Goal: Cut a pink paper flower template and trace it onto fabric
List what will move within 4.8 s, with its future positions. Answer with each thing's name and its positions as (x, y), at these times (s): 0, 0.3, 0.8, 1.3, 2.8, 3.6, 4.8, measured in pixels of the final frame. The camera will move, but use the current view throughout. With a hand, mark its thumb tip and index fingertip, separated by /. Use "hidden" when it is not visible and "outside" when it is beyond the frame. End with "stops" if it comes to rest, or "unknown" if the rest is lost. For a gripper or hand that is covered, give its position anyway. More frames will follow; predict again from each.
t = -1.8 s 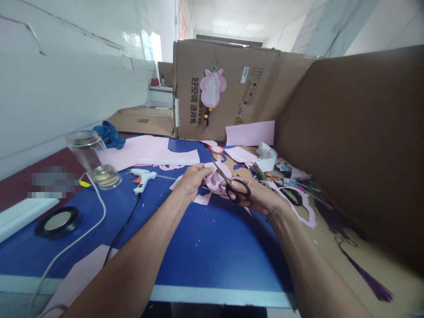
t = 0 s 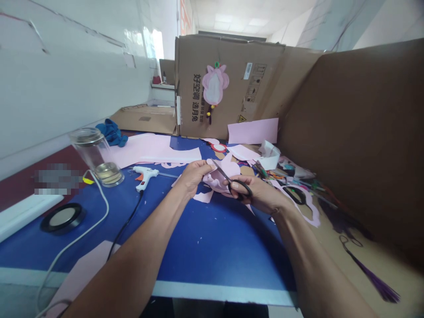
right hand: (230, 185)/(227, 189) (229, 185)/(226, 189) (229, 186)/(225, 190) (229, 185)/(225, 189) (225, 188)/(224, 190) (226, 187)/(224, 190) (220, 190)/(221, 190)

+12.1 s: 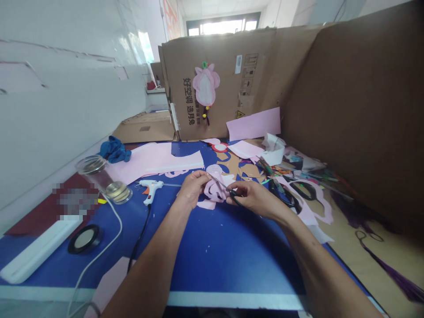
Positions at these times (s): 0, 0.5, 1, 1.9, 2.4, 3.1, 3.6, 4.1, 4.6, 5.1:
black-handled scissors: (228, 190) (230, 192) (248, 172) (248, 173) (248, 172) (248, 171) (243, 174) (236, 179) (230, 185) (231, 186)
pink paper flower template: (217, 184) (215, 181) (220, 180) (226, 181) (226, 181) (227, 180) (225, 177) (218, 181) (204, 170) (206, 169)
left hand: (213, 176)/(208, 178) (200, 166)/(202, 166) (206, 172)/(199, 173) (213, 169)/(213, 171) (221, 178)/(215, 173) (225, 179)/(220, 176) (219, 175)/(216, 173) (216, 178)/(211, 176) (205, 167)/(200, 165) (208, 168)/(203, 169)
right hand: (228, 201)/(227, 199) (227, 204)/(229, 201) (247, 166)/(240, 173) (247, 167)/(239, 173) (247, 167)/(241, 173) (248, 166)/(240, 171) (242, 173)/(236, 177) (233, 182)/(230, 183) (230, 190)/(220, 190) (230, 188)/(223, 193)

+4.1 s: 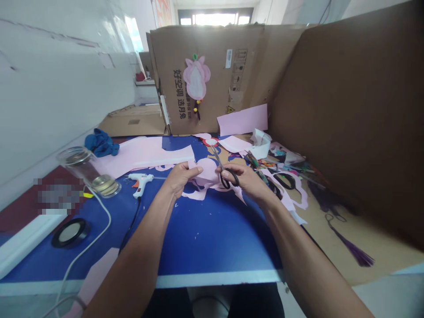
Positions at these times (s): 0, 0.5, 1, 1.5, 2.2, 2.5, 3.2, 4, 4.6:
black-handled scissors: (223, 170) (218, 175) (218, 176) (219, 177) (220, 176) (217, 178) (216, 178) stops
pink paper flower template: (207, 172) (193, 162) (195, 161) (197, 162) (202, 167) (201, 171) stops
left hand: (205, 170)/(200, 168) (194, 159)/(190, 158) (197, 160)/(193, 161) (196, 161)/(195, 160) (202, 166)/(194, 167) (201, 163)/(194, 166) (202, 164)/(189, 169) stops
right hand: (220, 173)/(218, 174) (217, 179)/(209, 181) (217, 178)/(211, 184) (218, 179)/(211, 184) (218, 178)/(213, 183) (216, 179)/(212, 187) (217, 178)/(209, 184) (212, 179)/(213, 187) (211, 180)/(210, 185)

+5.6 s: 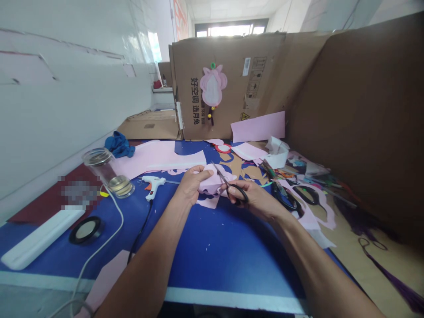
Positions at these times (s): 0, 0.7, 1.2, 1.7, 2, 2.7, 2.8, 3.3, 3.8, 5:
pink paper flower template: (213, 179) (214, 180) (213, 182) (212, 183) stops
right hand: (227, 188)/(223, 193) (226, 191)/(223, 194) (226, 193)/(224, 195) (226, 192)/(224, 196) (226, 194)/(225, 197) (226, 193)/(224, 197) (226, 194)/(225, 197) (227, 195)/(227, 199) (229, 200)/(229, 201) (228, 196)/(227, 195)

